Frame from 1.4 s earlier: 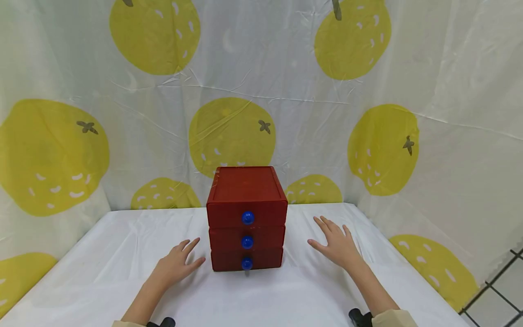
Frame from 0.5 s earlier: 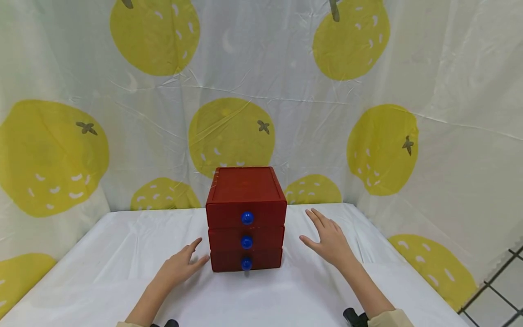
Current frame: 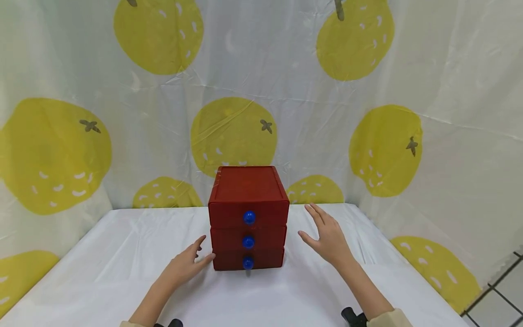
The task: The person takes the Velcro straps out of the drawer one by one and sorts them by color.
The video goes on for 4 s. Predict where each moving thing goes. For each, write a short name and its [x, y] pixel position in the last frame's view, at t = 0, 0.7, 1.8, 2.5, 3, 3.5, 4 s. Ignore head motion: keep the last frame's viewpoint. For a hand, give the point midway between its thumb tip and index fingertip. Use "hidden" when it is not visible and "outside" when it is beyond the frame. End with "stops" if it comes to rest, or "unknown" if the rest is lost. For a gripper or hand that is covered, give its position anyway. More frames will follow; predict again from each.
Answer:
left hand: [214, 247] [219, 243] [227, 242] [226, 237] [224, 234] stops
right hand: [309, 221] [298, 219] [274, 223] [262, 226] [256, 221] [249, 220] [248, 219]

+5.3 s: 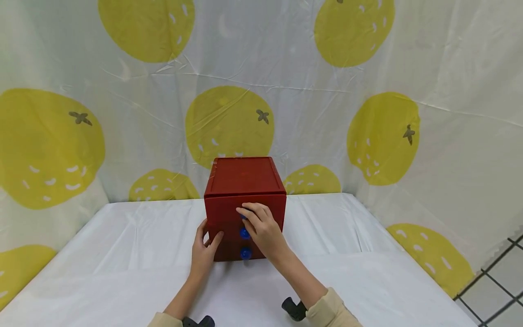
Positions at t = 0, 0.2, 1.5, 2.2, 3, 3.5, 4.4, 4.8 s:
red top drawer with blue knob: [245, 208] [246, 209] [247, 213] [246, 217] [247, 221] [248, 222] stops
right hand: [244, 216] [244, 218] [246, 227] [245, 234] [247, 239] [248, 243] [248, 248] [247, 248]

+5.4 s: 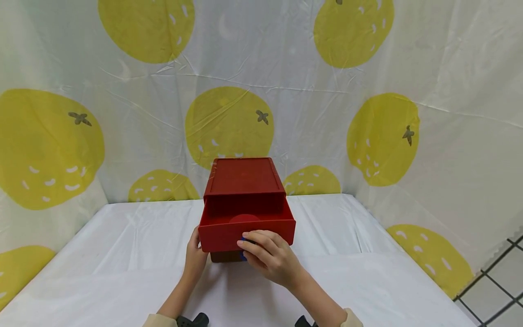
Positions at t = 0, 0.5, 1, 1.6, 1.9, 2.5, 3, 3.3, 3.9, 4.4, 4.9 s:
right hand: [247, 250] [255, 242] [256, 231] [257, 229] [259, 222] [260, 219] [255, 214] [253, 211] [250, 221] stops

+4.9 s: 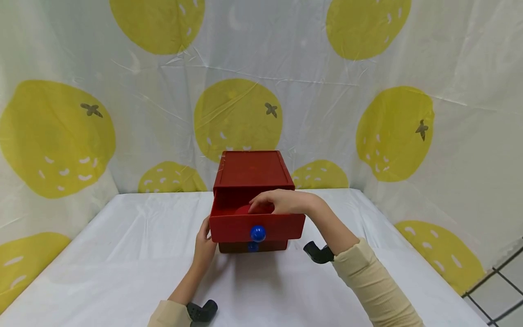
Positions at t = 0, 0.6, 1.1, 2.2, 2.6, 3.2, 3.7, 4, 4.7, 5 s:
red Velcro strap roll: [250, 211] [249, 212] [249, 212] [249, 212] [251, 209] [258, 204] [265, 197] [274, 188] [317, 177] [336, 180]
right hand: [260, 218] [254, 220] [257, 221] [256, 222] [258, 218] [266, 211] [273, 204] [281, 195] [323, 186] [341, 186]

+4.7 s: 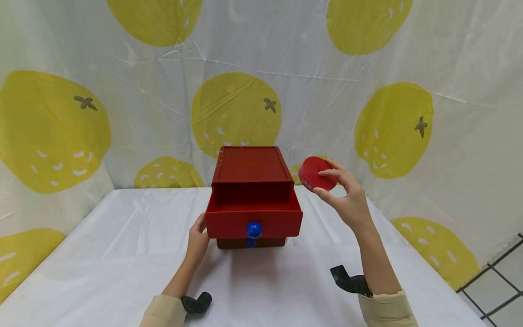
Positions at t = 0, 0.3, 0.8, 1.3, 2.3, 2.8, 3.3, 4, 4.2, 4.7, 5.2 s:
red Velcro strap roll: [318, 174] [337, 175] [339, 182] [336, 195] [332, 217] [329, 220] stops
right hand: [323, 183] [341, 183] [341, 189] [337, 200] [337, 220] [335, 225] [335, 226] [335, 219] [333, 214] [327, 203] [322, 196]

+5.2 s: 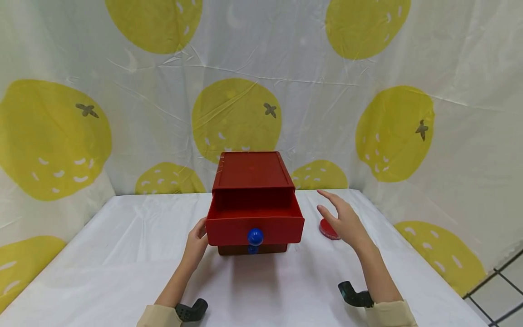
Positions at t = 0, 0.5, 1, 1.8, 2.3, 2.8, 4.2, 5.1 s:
red top drawer with blue knob: [255, 222] [255, 222] [255, 222] [255, 222] [255, 221] [258, 219] [254, 205] [254, 201]
right hand: [323, 201] [317, 202] [308, 206] [285, 230] [283, 236] [287, 234] [279, 213] [276, 214]

